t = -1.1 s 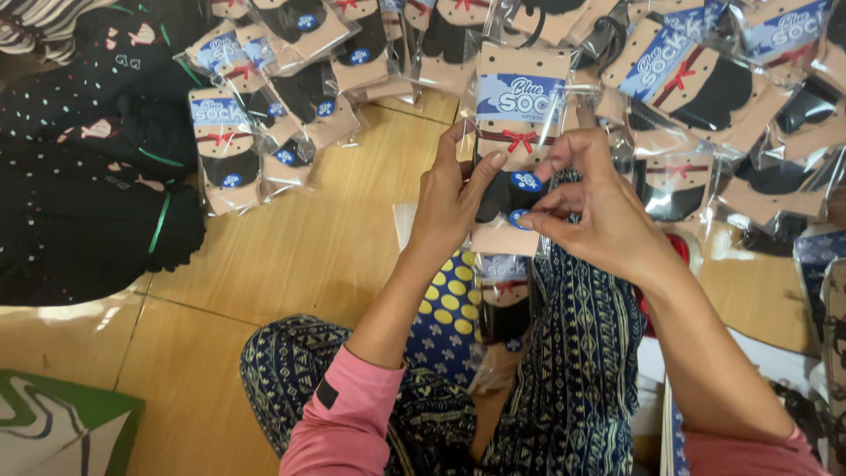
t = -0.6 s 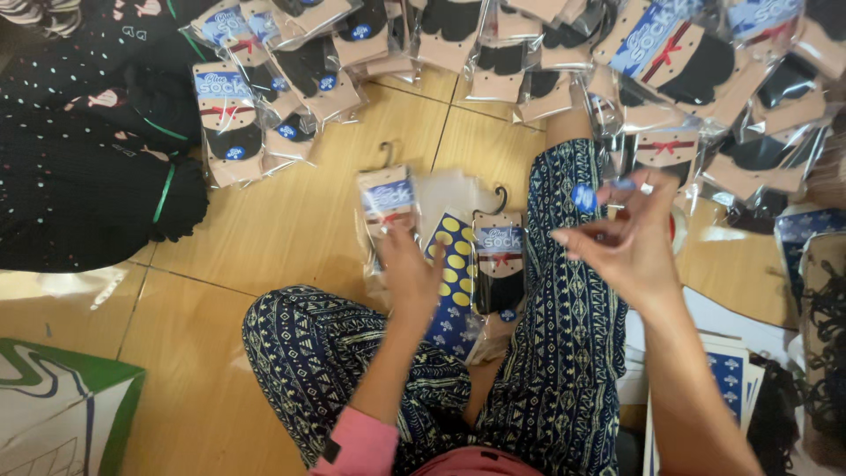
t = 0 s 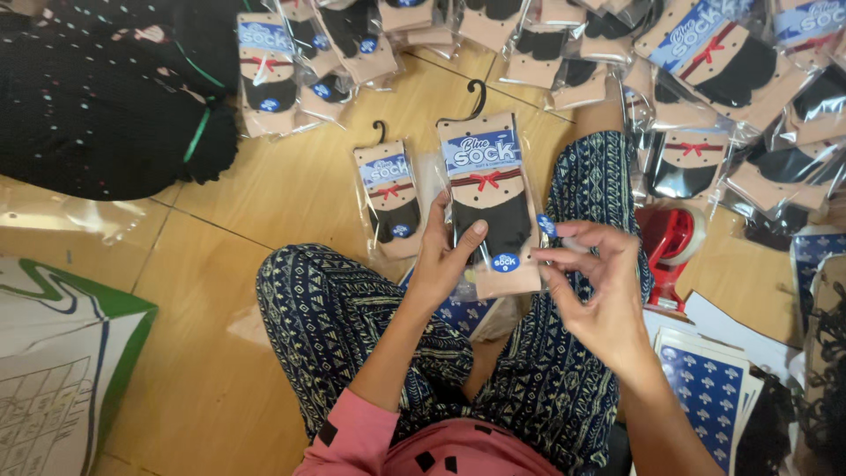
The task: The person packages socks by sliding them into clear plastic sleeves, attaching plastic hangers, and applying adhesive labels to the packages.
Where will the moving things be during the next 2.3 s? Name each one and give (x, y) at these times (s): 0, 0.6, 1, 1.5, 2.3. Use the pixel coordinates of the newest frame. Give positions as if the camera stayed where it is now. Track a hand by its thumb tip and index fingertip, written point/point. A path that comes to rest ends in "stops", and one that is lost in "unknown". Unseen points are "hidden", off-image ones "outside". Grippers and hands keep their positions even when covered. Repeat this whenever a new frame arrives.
packaged socks with hanger: (488, 202) (473, 255) stops
packaged socks with hanger: (493, 16) (493, 16) outside (525, 41) (486, 186)
round blue sticker: (546, 226) (529, 184) (534, 176) (564, 172) (478, 248)
left hand: (486, 224)/(459, 191) (466, 173)/(444, 133) (496, 37)/(456, 4) (513, 96)/(504, 89) (460, 213)/(450, 231)
right hand: (544, 269)/(581, 239) (522, 227)/(556, 189) (532, 209)/(559, 181) (559, 200)/(583, 172) (499, 245)/(518, 188)

